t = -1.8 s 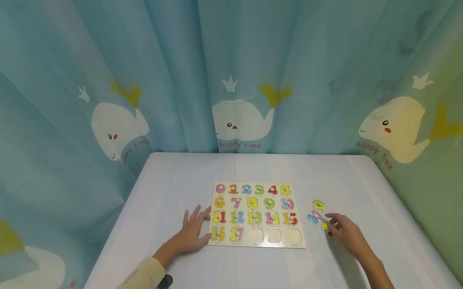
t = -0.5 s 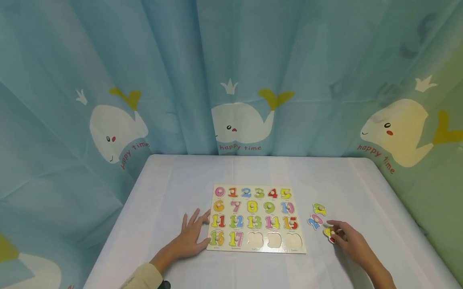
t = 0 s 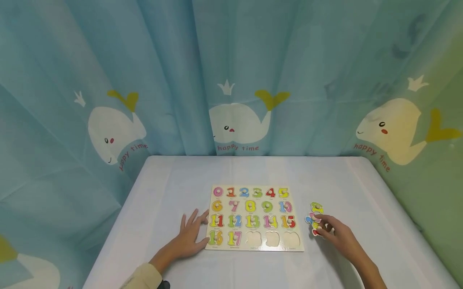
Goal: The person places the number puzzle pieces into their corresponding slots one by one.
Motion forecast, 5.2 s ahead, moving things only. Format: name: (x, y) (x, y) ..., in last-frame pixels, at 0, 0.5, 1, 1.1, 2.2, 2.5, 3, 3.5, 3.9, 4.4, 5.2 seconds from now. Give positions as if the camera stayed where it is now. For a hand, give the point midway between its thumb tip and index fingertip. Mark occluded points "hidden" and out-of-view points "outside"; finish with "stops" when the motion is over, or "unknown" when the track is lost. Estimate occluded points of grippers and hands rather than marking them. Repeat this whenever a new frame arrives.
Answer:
red and yellow number 18 puzzle piece: (317, 229) (290, 225) (274, 228) (271, 231) (253, 238) stops
right hand: (316, 225) (289, 221) (273, 224) (268, 227) (249, 234) (248, 234) (251, 231) (284, 220) (309, 210) (317, 205) (317, 204)

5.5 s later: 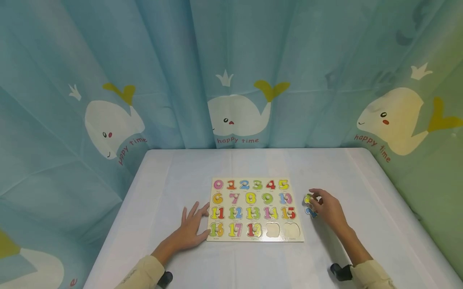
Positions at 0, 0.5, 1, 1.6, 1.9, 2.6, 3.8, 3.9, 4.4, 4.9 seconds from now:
yellow and green number 19 puzzle piece: (309, 200) (298, 201) (289, 208) (284, 217) (282, 220) (278, 226) (271, 230) stops
right hand: (311, 197) (300, 200) (291, 206) (283, 215) (282, 217) (277, 223) (268, 227) (268, 227) (268, 227) (289, 212)

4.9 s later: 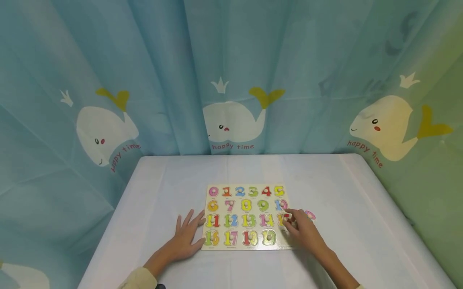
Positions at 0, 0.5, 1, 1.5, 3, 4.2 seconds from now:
blue and pink number 20 puzzle piece: (310, 215) (310, 215) (306, 216) (306, 215) (289, 227) (285, 237)
right hand: (284, 219) (308, 211) (308, 215) (309, 212) (288, 222) (286, 232)

